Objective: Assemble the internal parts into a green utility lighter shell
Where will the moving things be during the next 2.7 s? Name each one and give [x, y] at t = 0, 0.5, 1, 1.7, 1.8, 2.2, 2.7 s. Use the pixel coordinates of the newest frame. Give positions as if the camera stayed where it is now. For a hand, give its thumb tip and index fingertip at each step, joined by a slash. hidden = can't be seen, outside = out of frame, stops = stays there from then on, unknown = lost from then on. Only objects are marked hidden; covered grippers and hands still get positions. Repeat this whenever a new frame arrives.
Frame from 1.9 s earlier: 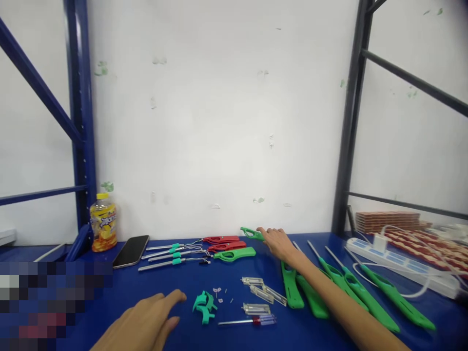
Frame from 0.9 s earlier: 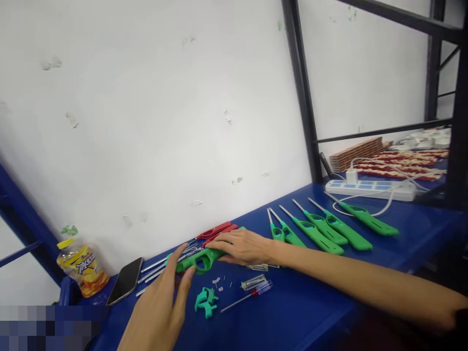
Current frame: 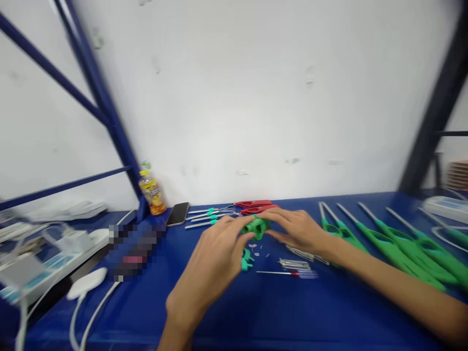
green lighter shell half with inner ribs: [256, 230] [260, 241] [288, 293] [277, 299] stops
green lighter shell cover half: [261, 225] [275, 201] [268, 211] [257, 226] [257, 228] [258, 233] [257, 235]
left hand: [249, 233]/[258, 220] [252, 250]/[258, 234] [276, 301]/[272, 286] [231, 269]/[239, 269] [226, 265]/[235, 263] [204, 262]/[225, 248] [224, 225]/[222, 218]
right hand: [267, 229]/[257, 217] [279, 213]/[272, 199] [274, 222]/[266, 206] [268, 234]/[261, 221] [268, 235]/[260, 223] [266, 238]/[259, 229] [267, 232]/[259, 226]

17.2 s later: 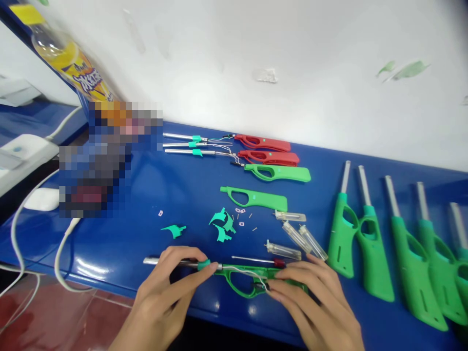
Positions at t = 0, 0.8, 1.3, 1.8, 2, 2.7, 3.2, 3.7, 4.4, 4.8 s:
metal nozzle tube with teal collar and wires: [202, 265] [201, 267] [201, 267] [200, 266] [199, 268] [205, 268] [192, 253] stops
teal plastic trigger: [175, 230] [175, 230] [175, 230] [175, 230] [175, 230] [175, 230] [176, 231] [227, 276] [253, 278] [253, 276]
left hand: [191, 274]/[221, 269] [190, 273]/[222, 264] [192, 272]/[221, 266] [174, 281]/[224, 266] [172, 285]/[223, 264] [184, 281]/[212, 277] [155, 238]/[169, 229] [182, 274]/[214, 268] [211, 275]/[246, 271] [218, 270]/[244, 268]

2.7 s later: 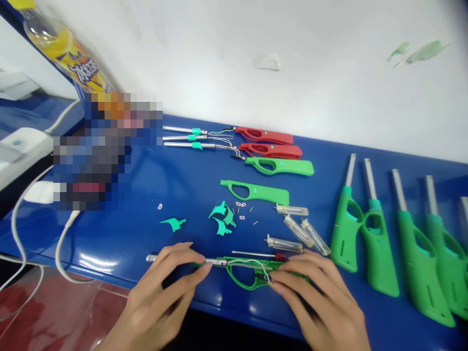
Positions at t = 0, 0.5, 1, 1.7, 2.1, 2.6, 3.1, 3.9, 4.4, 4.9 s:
metal nozzle tube with teal collar and wires: [204, 261] [190, 251] stops
teal plastic trigger: [174, 224] [174, 224] [225, 271] [252, 273] [252, 271] [252, 272] [253, 270] [254, 270] [254, 271] [254, 275]
left hand: [182, 274]/[211, 270] [153, 231]/[167, 222] [181, 267]/[212, 261] [211, 268]/[245, 265] [217, 264]/[244, 261] [217, 267]/[246, 262] [240, 272]/[251, 263] stops

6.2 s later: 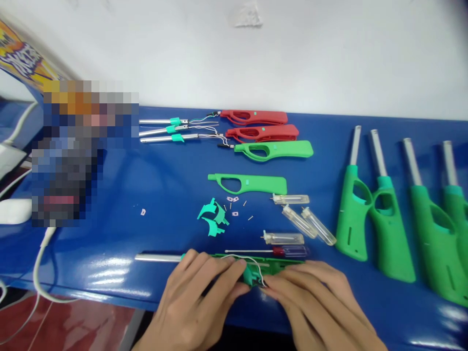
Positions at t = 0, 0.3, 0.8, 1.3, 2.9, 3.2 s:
green lighter shell half with inner ribs: [265, 269] [263, 269] [263, 269] [265, 269] [270, 277] [270, 277]
left hand: [232, 280]/[244, 265] [234, 278]/[244, 264] [236, 277]/[245, 262] [230, 276]/[246, 263] [187, 229]/[195, 225] [228, 215]/[237, 212]
right hand: [282, 284]/[268, 288] [278, 281]/[267, 285] [278, 279]/[266, 279] [274, 280]/[265, 278] [320, 254]/[315, 249] [310, 208]/[298, 192]

